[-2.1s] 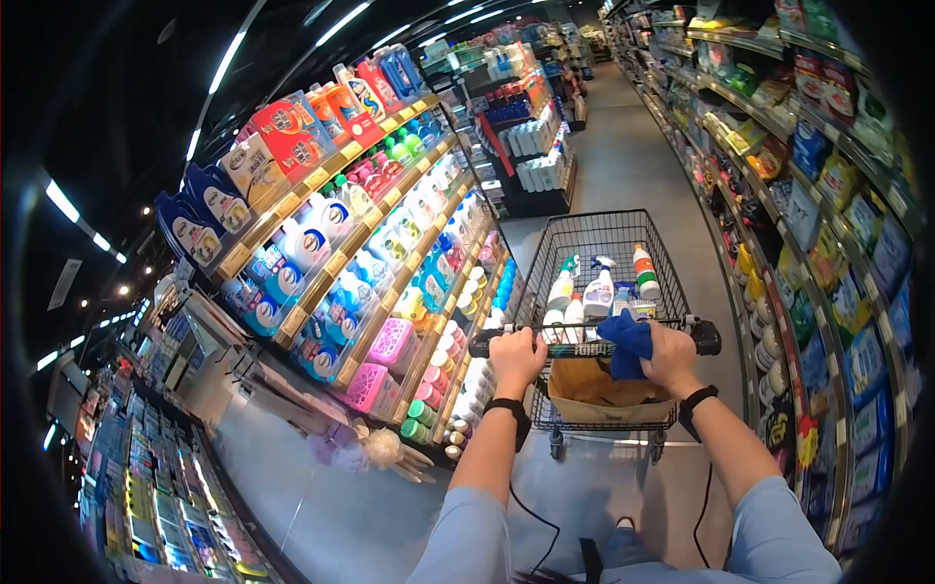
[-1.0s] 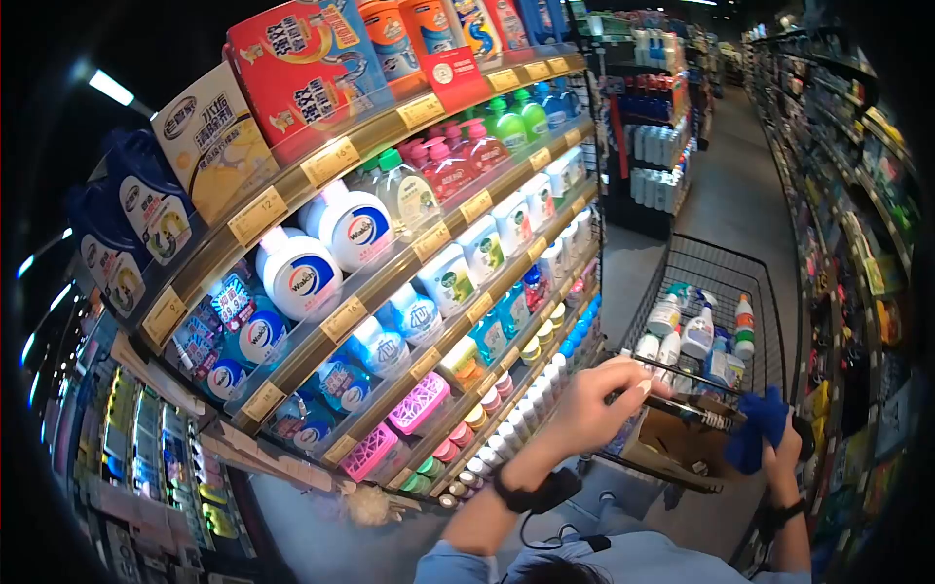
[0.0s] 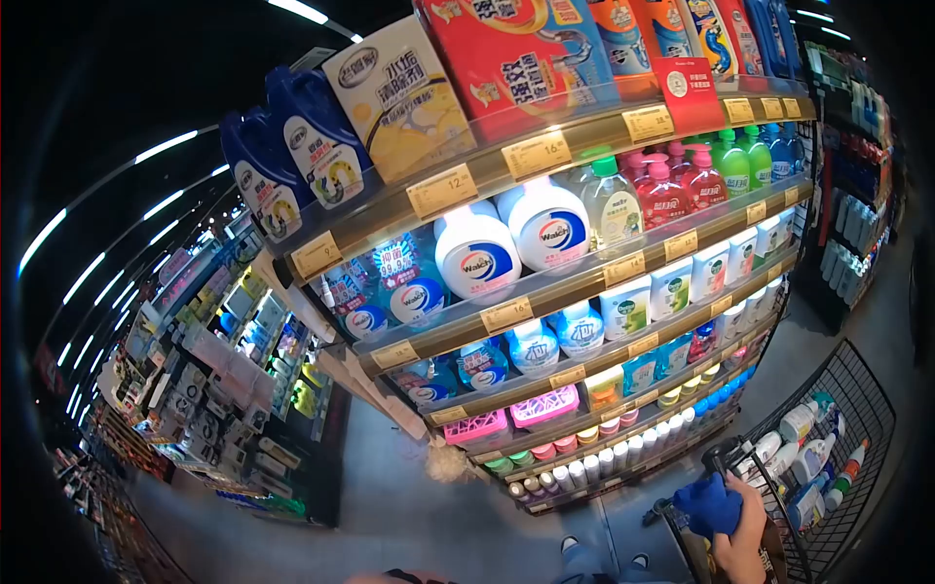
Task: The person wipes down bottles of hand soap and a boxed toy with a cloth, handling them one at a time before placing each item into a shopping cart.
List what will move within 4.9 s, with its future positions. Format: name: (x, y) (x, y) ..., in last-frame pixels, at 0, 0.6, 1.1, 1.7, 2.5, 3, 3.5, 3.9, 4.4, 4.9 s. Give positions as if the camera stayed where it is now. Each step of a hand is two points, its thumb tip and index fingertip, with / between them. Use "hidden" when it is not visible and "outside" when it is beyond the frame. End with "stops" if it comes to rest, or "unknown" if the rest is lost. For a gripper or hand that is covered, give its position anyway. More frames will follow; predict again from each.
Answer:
black wire shopping cart: (796, 467) (761, 460) stops
blue cloth: (707, 505) (515, 417) (496, 390) (497, 400) (452, 430) (436, 460) (531, 411) (516, 488) (519, 450) (598, 434)
clear teal foam soap bottle: (482, 365) (482, 365) (485, 364) (488, 381) (480, 500) (437, 445) (479, 441) (509, 443) (508, 423) (553, 414)
left hand: outside (473, 401)/(462, 379) (485, 390)/(454, 356) (473, 390)/(464, 360) (457, 487)/(488, 447) (446, 469)/(448, 426) (452, 480)/(435, 426) (502, 472)/(482, 408) (507, 448)/(488, 423) (601, 425)/(597, 406)
right hand: (717, 517)/(723, 485) (538, 412)/(525, 387) (503, 383)/(495, 342) (512, 396)/(496, 360) (479, 415)/(461, 386) (461, 464)/(451, 425) (508, 435)/(513, 405) (514, 417)/(506, 411) (501, 446)/(503, 431) (551, 480)/(547, 472)

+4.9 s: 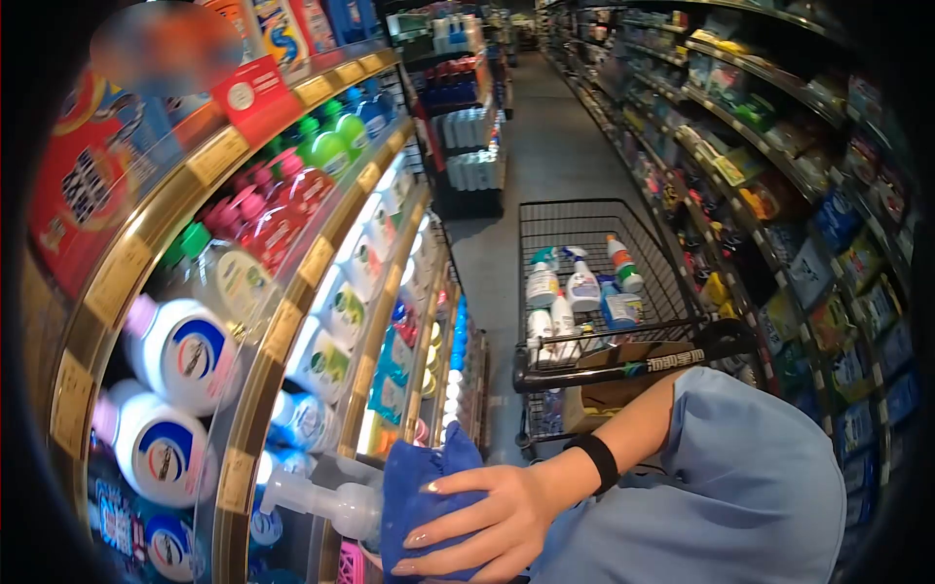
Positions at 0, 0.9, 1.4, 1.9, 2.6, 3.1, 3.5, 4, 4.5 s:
blue cloth: (431, 496) (621, 254) (598, 306) (553, 238) (293, 479) (304, 491) (306, 483) (306, 493) (351, 449)
clear teal foam soap bottle: (374, 515) (598, 250) (582, 303) hidden hidden hidden hidden hidden hidden
blue and white pump soap bottle: (283, 467) (283, 467) (283, 467) (283, 467) (272, 489) (282, 487) (286, 482) (279, 502) (334, 527)
left hand: (417, 473)/(392, 462) (588, 248)/(581, 258) (586, 286)/(580, 296) (505, 222)/(500, 227) (305, 501)/(262, 502) (306, 504)/(259, 495) (302, 496)/(262, 486) (290, 512)/(257, 495) (352, 536)/(310, 521)
right hand: (465, 572)/(452, 573) (605, 238)/(598, 241) (592, 297)/(592, 299) (553, 218)/(541, 224) (322, 467)/(280, 452) (325, 486)/(278, 461) (322, 479)/(282, 452) (313, 494)/(278, 468) (339, 450)/(321, 441)

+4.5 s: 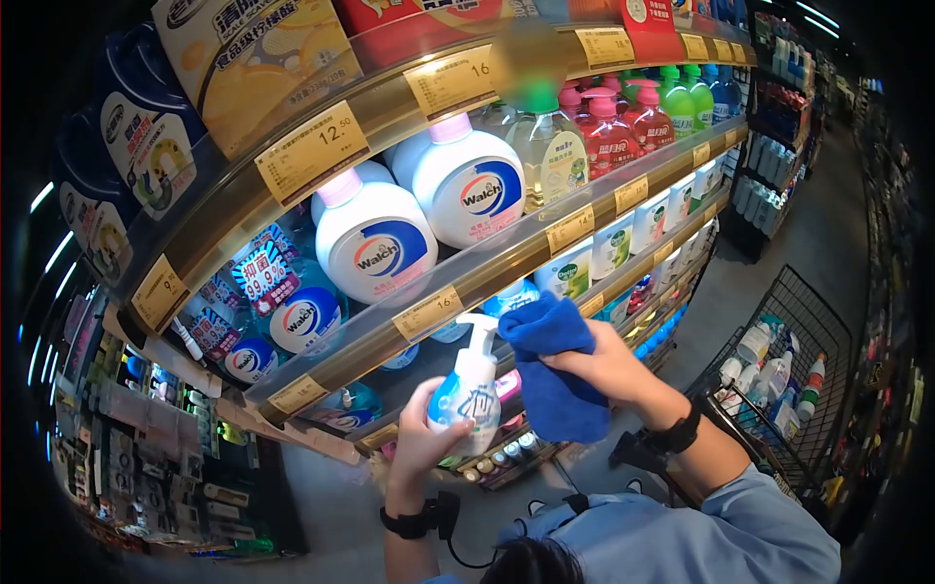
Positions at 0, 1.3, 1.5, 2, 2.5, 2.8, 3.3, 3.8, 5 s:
blue cloth: (555, 365) (687, 354) (650, 310) (700, 316) (795, 394) (840, 334) (768, 393) (780, 350) (653, 313)
blue and white pump soap bottle: (465, 401) (603, 364) (622, 359) (641, 345) (746, 337) (814, 317) (763, 368) (771, 352) hidden
left hand: (475, 422)/(452, 383) (583, 393)/(553, 344) (643, 420)/(560, 316) (659, 380)/(606, 328) (700, 323)/(711, 316) (794, 283)/(797, 294) (760, 362)/(750, 364) (801, 298)/(798, 311) (579, 274)/(548, 251)
right hand: (546, 358)/(535, 338) (658, 393)/(645, 332) (657, 346)/(608, 342) (695, 355)/(695, 296) (790, 431)/(784, 408) (849, 302)/(830, 305) (771, 363)/(761, 369) (785, 332)/(779, 331) (674, 321)/(656, 301)

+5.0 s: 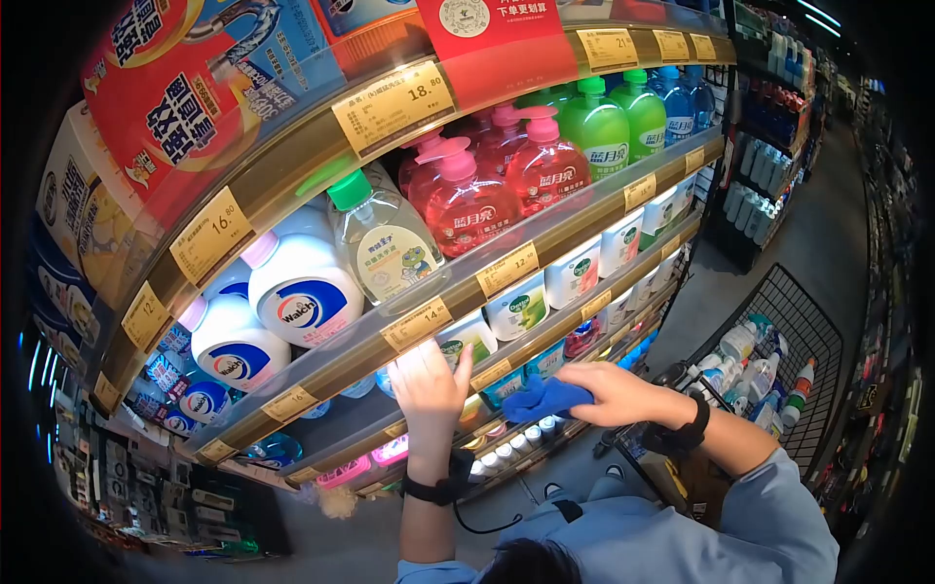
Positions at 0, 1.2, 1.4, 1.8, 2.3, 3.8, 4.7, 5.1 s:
blue cloth: (545, 399) (467, 349) (467, 346) (470, 338) (481, 336) (608, 280) (709, 352) (773, 326)
white Dettol bottle with green pump: (465, 343) hidden hidden hidden hidden (532, 453) (613, 342) (715, 308)
left hand: (463, 349)/(423, 329) (456, 363)/(446, 343) (447, 357)/(441, 344) (455, 344)/(441, 333) (463, 333)/(434, 323) (515, 433)/(511, 402) (596, 390)/(558, 324) (750, 355)/(739, 276)
right hand: (571, 409)/(552, 384) (487, 357)/(476, 317) (483, 353)/(474, 321) (485, 339)/(482, 316) (491, 335)/(490, 309) (597, 301)/(588, 286) (655, 358)/(680, 311) (766, 321)/(731, 306)

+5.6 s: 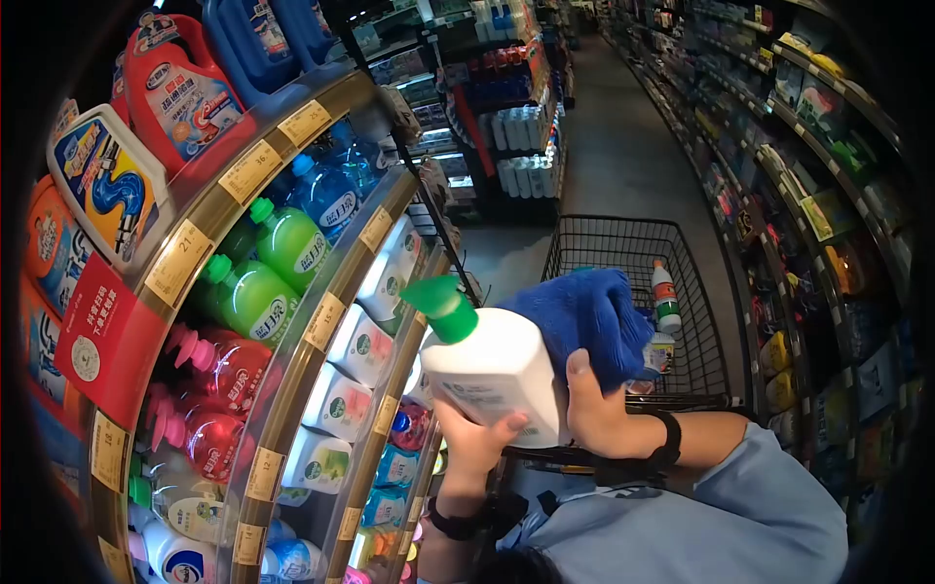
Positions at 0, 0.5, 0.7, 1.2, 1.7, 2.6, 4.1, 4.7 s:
blue cloth: (587, 324) (544, 364) (630, 438) (645, 309) (681, 317) (469, 320) (346, 390) (367, 397)
white Dettol bottle with green pump: (494, 377) (531, 300) (520, 301) (628, 299) (668, 335) hidden (593, 351) (593, 351)
left hand: (532, 420)/(465, 348) (472, 361)/(504, 346) (452, 312)/(488, 291) (614, 279)/(615, 292) (662, 323)/(663, 338) (476, 358)/(465, 348) (343, 411)/(314, 410) (323, 386)/(295, 387)
right hand: (556, 349)/(535, 321) (546, 411)/(530, 398) (623, 412)/(607, 400) (635, 285)/(625, 290) (666, 329)/(684, 320) (464, 327)/(454, 305) (358, 389)/(330, 365) (363, 396)/(354, 380)

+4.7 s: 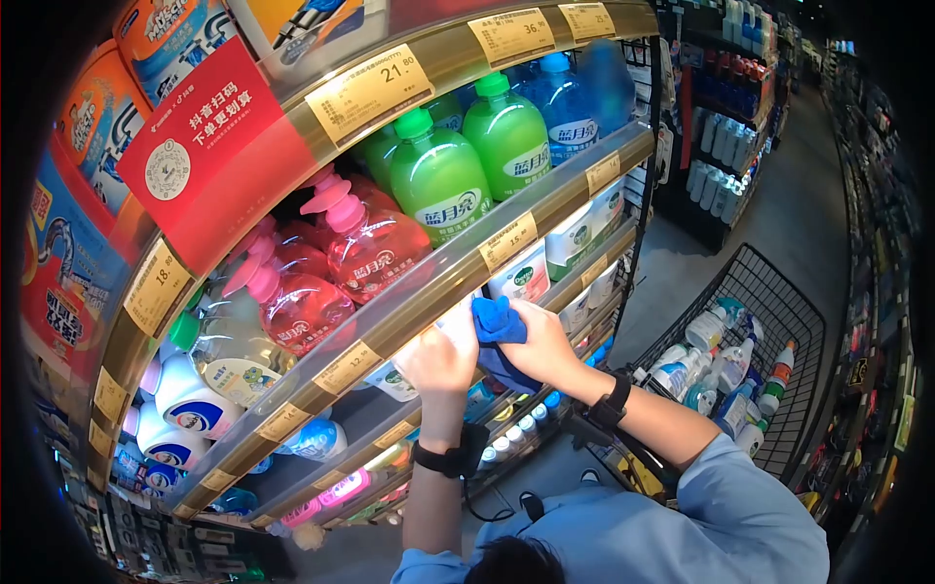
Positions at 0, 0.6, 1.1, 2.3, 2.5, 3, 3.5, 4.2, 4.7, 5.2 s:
blue cloth: (501, 336) (507, 355) (508, 359) (587, 375) (651, 286) (564, 403) (543, 403) (603, 425) (632, 397) (541, 419)
white Dettol bottle with pink pump: (465, 314) (467, 311) (467, 315) (498, 392) (517, 435) (529, 453) (491, 393) (537, 384) (523, 391) (620, 397)
left hand: (465, 303)/(431, 288) (458, 308)/(413, 301) (466, 313)/(420, 302) (486, 398)/(485, 370) (494, 440)/(504, 401) (520, 461)/(521, 393) (501, 426)/(495, 364) (500, 469)/(480, 358) (506, 454)/(504, 360) (510, 399)/(563, 358)
right hand: (499, 333)/(497, 311) (485, 346)/(481, 335) (475, 352)/(468, 323) (576, 331)/(562, 323) (692, 276)/(670, 231) (545, 422)/(543, 377) (533, 452)/(514, 433) (525, 486)/(583, 360) (567, 445)/(588, 345) (533, 512)/(505, 473)

